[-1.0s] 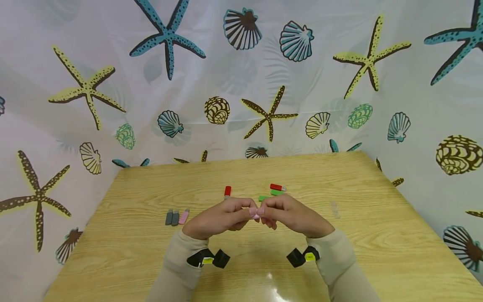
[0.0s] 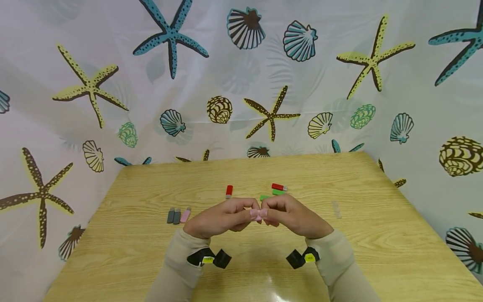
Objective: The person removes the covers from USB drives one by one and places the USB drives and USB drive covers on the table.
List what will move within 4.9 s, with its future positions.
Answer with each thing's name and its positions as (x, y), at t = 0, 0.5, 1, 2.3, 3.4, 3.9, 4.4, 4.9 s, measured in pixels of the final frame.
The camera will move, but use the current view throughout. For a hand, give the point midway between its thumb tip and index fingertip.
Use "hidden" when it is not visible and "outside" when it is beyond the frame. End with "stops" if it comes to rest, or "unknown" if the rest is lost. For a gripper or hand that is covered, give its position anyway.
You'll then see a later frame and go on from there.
pink USB drive: (258, 217) (257, 217) (256, 216) (229, 193) (206, 196) (201, 199) (200, 204) (197, 209)
clear USB cover: hidden hidden hidden (294, 189) (330, 183) (347, 188) (347, 196) (346, 199)
left hand: (257, 214) (256, 214) (256, 214) (232, 194) (212, 190) (208, 194) (206, 198) (203, 201)
right hand: (265, 214) (264, 214) (267, 213) (295, 187) (327, 180) (341, 183) (342, 190) (341, 194)

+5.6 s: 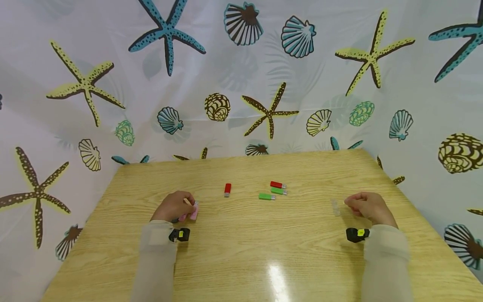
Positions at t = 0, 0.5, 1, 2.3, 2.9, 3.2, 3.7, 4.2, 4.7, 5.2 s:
clear USB cover: (345, 203) (343, 206) (341, 211) stops
left hand: (199, 204) (199, 206) (198, 207) (197, 210) (199, 202) (218, 189) (235, 188) (234, 192) (233, 195) (232, 197)
right hand: (341, 199) (342, 203) (341, 209) (342, 212) (342, 210) (342, 208) (343, 206) (343, 206) (343, 206) (339, 200)

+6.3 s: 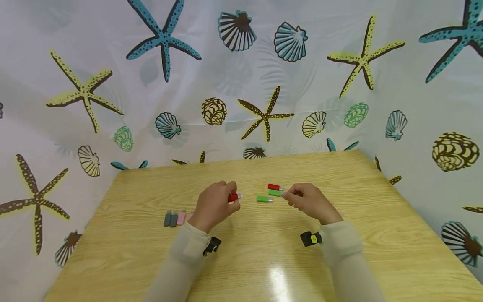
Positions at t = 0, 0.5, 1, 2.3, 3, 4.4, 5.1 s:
red USB drive: (235, 197) (242, 204) (247, 209) (248, 209) (246, 207) (236, 205) (223, 199)
clear USB cover: (241, 196) (250, 202) (254, 208) hidden (255, 206) (275, 195) (307, 184)
left hand: (236, 197) (245, 204) (251, 209) (250, 209) (251, 207) (245, 204) (231, 200)
right hand: (284, 196) (263, 204) (256, 210) (256, 208) (256, 207) (275, 193) (305, 182)

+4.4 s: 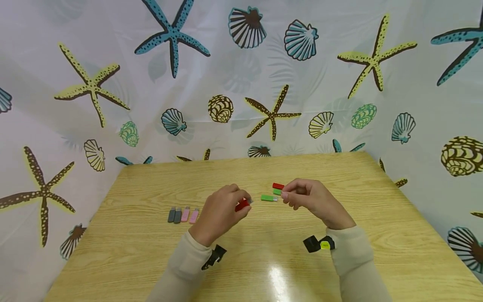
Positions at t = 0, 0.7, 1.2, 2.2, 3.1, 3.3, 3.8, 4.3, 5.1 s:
red USB drive: (242, 204) (229, 197) (217, 197) (208, 217) (206, 220) (205, 221) (204, 221) (202, 221) (200, 221)
clear USB cover: (282, 195) (314, 185) (331, 186) (346, 202) (344, 208) stops
left hand: (251, 203) (237, 199) (225, 199) (215, 208) (213, 211) (212, 211) (211, 213) (210, 212) (206, 210)
right hand: (282, 193) (312, 183) (329, 182) (344, 196) (343, 203) stops

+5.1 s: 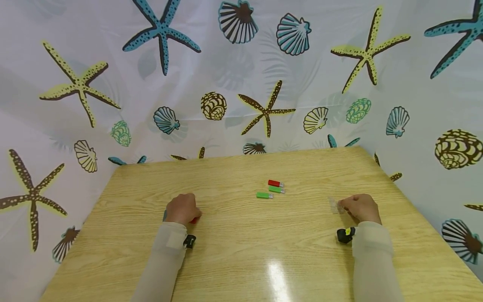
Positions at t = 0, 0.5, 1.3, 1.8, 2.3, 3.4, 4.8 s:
green USB drive: (263, 195) (263, 195) (263, 195) (263, 195) (265, 196) (265, 197) (251, 197)
clear USB cover: (271, 196) (271, 196) (271, 196) (271, 196) (272, 196) (271, 196) (259, 195)
left hand: (201, 210) (202, 206) (239, 199) (254, 195) (262, 194) (263, 198) (252, 198)
right hand: (336, 202) (336, 201) (339, 199) (339, 198) (340, 199) (340, 198) (303, 186)

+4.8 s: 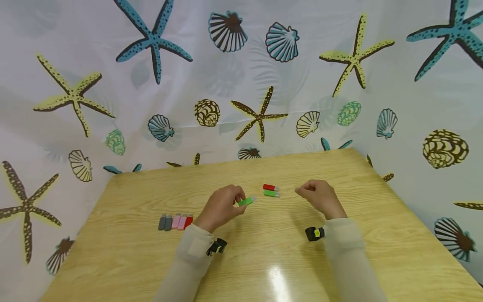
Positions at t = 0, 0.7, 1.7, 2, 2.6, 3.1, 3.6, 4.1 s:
green USB drive: (245, 201) (247, 204) (250, 206) (250, 207) (253, 211) (252, 212) (251, 215) (250, 211)
left hand: (246, 202) (247, 206) (249, 194) (251, 199) (254, 207) stops
right hand: (296, 189) (265, 199) (261, 205) (261, 206) (260, 207) (261, 210) stops

